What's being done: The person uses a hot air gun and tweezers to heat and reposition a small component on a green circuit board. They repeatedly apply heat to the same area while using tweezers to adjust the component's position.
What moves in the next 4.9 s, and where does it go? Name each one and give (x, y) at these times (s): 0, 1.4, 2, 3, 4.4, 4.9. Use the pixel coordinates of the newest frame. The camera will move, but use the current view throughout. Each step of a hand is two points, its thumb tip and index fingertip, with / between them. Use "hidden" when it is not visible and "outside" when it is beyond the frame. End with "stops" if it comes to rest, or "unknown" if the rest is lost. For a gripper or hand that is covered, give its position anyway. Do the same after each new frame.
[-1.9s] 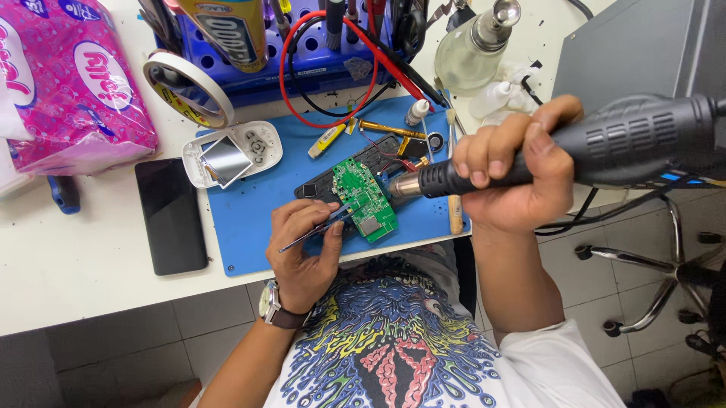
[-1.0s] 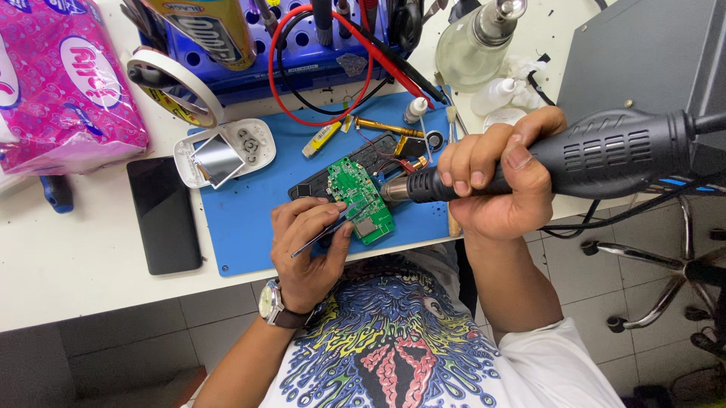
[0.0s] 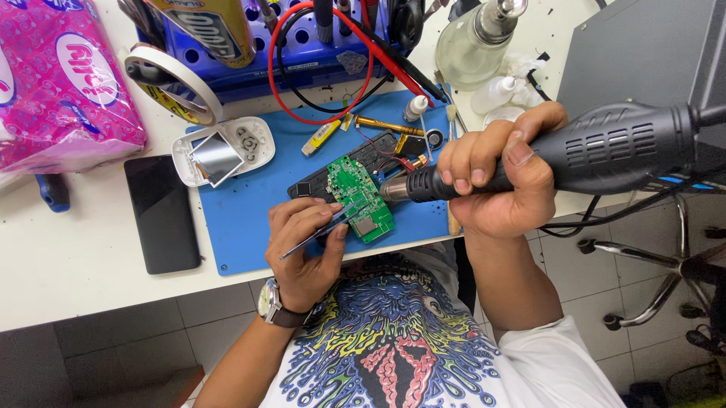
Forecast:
black hot air gun: (542, 160) (514, 144) (512, 143) (546, 182) (517, 168) (525, 167)
blue metal tweezers: (318, 232) (278, 246) (278, 246) (198, 258) (239, 225) (255, 223)
left hand: (341, 224)/(331, 216) (327, 227)/(317, 223) (326, 226)/(318, 222) (232, 240)/(222, 228) (259, 229)/(256, 224) (276, 225)/(266, 217)
right hand: (511, 148)/(518, 145) (471, 133)/(483, 128) (470, 132)/(483, 130) (669, 192)/(609, 168) (581, 198)/(538, 157) (593, 201)/(542, 151)

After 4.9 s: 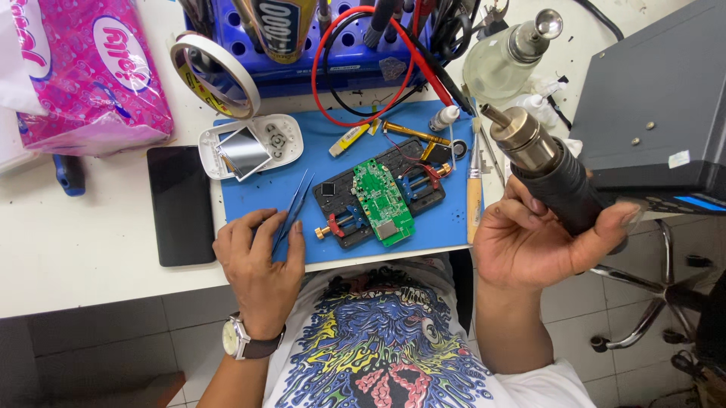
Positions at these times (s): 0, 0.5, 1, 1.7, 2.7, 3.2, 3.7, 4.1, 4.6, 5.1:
black hot air gun: (556, 178) (536, 176) (584, 177) (577, 176) (558, 180) (553, 181) (552, 181) (549, 181) (552, 172) (546, 169)
blue metal tweezers: (292, 213) (302, 189) (292, 210) stops
small needle-tip flux bottle: (444, 119) (444, 119) (444, 119) (437, 122) (375, 211) (377, 213) (378, 212) (378, 210) (355, 189) (320, 151)
left hand: (296, 223)/(286, 213) (342, 219)/(335, 208) (449, 163)/(436, 130) (454, 125)/(437, 109) (388, 221)/(369, 213) (392, 220)/(369, 219) (391, 217)/(366, 220) (391, 217)/(365, 220) (354, 201)/(352, 166) (327, 164)/(324, 140)
right hand: (623, 213)/(574, 163) (606, 209)/(557, 170) (654, 220)/(601, 177) (650, 213)/(598, 171) (632, 211)/(584, 173) (625, 209)/(583, 173) (627, 208)/(586, 178) (625, 207)/(581, 179) (624, 199)/(582, 166) (620, 201)/(571, 160)

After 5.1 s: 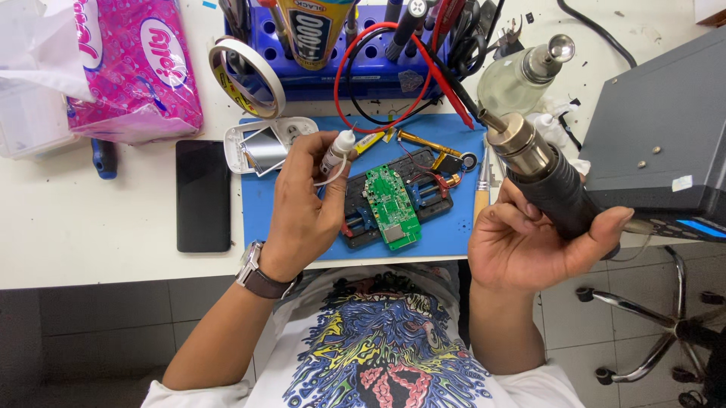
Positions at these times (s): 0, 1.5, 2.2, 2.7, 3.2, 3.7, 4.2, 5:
black hot air gun: (550, 184) (548, 183) (528, 177) (508, 182) (501, 173) stops
blue metal tweezers: (306, 205) (306, 205) (306, 205) (285, 215) (254, 227) (254, 230) (256, 217) (252, 221)
small needle-tip flux bottle: (337, 152) (341, 132) stops
left hand: (343, 165)/(342, 142) (355, 164)/(322, 119) (311, 231)/(281, 229) (278, 229)/(276, 222) (263, 228)/(257, 220) (271, 223)/(254, 214) (275, 211)/(256, 200) (265, 215)/(256, 208)
right hand: (620, 218)/(573, 176) (608, 218)/(558, 166) (588, 215)/(536, 151) (570, 216)/(509, 154) (560, 203)/(506, 156) (571, 202)/(525, 153) (571, 202)/(529, 168) (574, 204)/(535, 166)

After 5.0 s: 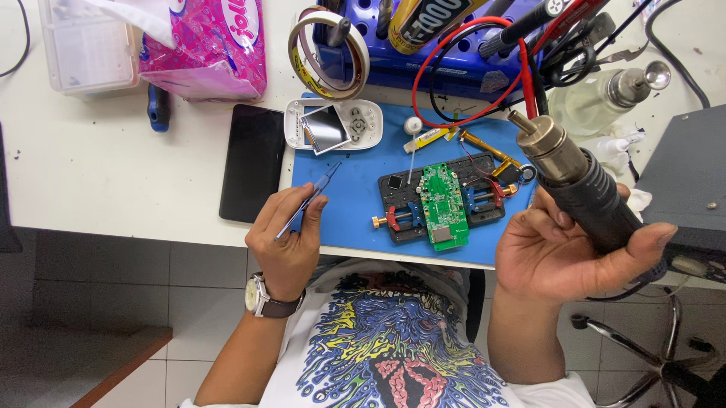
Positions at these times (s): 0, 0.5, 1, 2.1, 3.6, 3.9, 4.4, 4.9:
black hot air gun: (586, 195) (587, 195) (588, 195) (549, 195) stops
blue metal tweezers: (307, 202) (326, 199) (324, 193) (307, 159) (322, 224) (328, 224) (336, 229) (336, 228)
tiny black chip: hidden hidden hidden (348, 157) (351, 194) stops
left hand: (321, 198)/(314, 189) (344, 199)/(330, 187) (343, 191)/(330, 181) (322, 158)/(319, 154) (340, 223)/(328, 211) (348, 223)/(334, 212) (356, 226)/(342, 214) (357, 225)/(342, 213)
right hand: (659, 239)/(623, 194) (662, 237)/(624, 192) (665, 235)/(624, 192) (622, 225)/(577, 186) (623, 230)/(580, 190) stops

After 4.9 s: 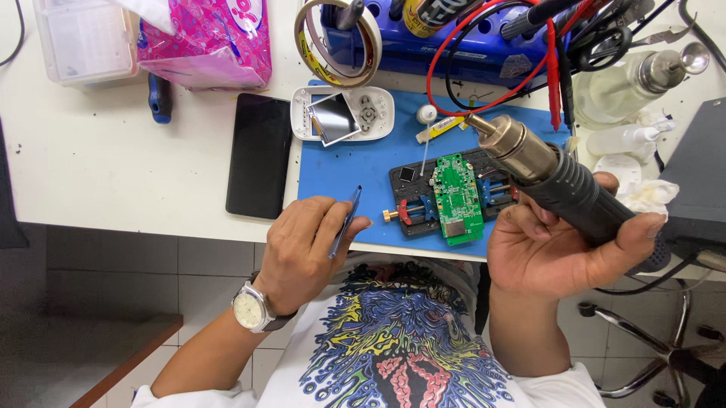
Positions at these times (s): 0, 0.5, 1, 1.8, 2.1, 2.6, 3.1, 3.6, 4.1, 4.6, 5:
black hot air gun: (567, 190) (618, 220) (635, 230) (636, 231) (637, 231) (633, 230) (632, 230) (629, 229) stops
blue metal tweezers: (345, 223) (407, 240) (450, 242) (440, 236) (442, 234) (441, 234) (441, 237) (440, 236) (437, 237) (427, 226) (424, 218)
left hand: (367, 220)/(350, 207) (431, 242)/(421, 225) (474, 245)/(463, 229) (463, 238)/(450, 222) (464, 237)/(451, 221) (463, 236)/(451, 220) (463, 238)/(452, 220) (461, 239)/(450, 221) (459, 244)/(448, 224) (448, 229)/(440, 216) (445, 220)/(442, 205)
right hand: (650, 230)/(605, 187) (704, 270)/(663, 220) (722, 280)/(683, 231) (725, 277)/(684, 226) outside/(684, 225) (721, 274)/(680, 222) (723, 274)/(681, 223) (721, 275)/(675, 221) (725, 274)/(676, 221) (723, 267)/(671, 217) (718, 265)/(671, 217)

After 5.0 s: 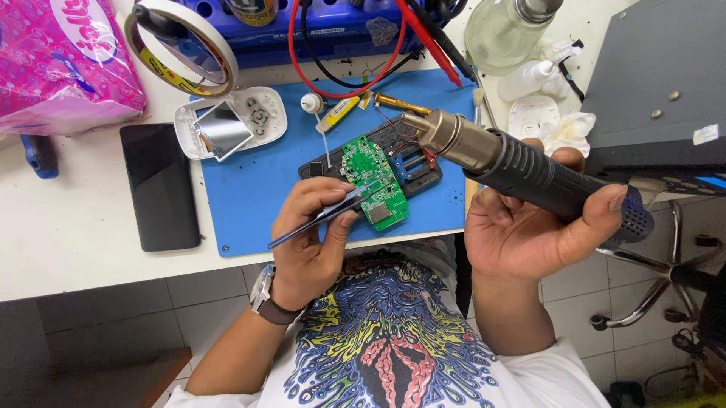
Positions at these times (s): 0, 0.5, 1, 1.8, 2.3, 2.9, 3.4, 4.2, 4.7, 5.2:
black hot air gun: (526, 173) (528, 172) (525, 172) (521, 175) (523, 175) (524, 176) (521, 166) (517, 161) stops
blue metal tweezers: (326, 215) (335, 220) (340, 218) (341, 214) (343, 218) (343, 214) (341, 218) (343, 224) (348, 226) (351, 227)
left hand: (350, 212)/(340, 198) (356, 216)/(345, 201) (359, 214)/(351, 208) (360, 211)/(352, 207) (360, 215)/(352, 209) (360, 212)/(354, 208) (360, 215)/(352, 212) (362, 216)/(353, 216) (366, 218)/(357, 218) (367, 218)/(360, 219)
right hand: (615, 195)/(562, 156) (616, 194)/(561, 154) (611, 190)/(559, 154) (608, 192)/(556, 159) (608, 193)/(558, 159) (607, 193)/(558, 158) (585, 179)/(545, 154) (582, 175)/(540, 159) stops

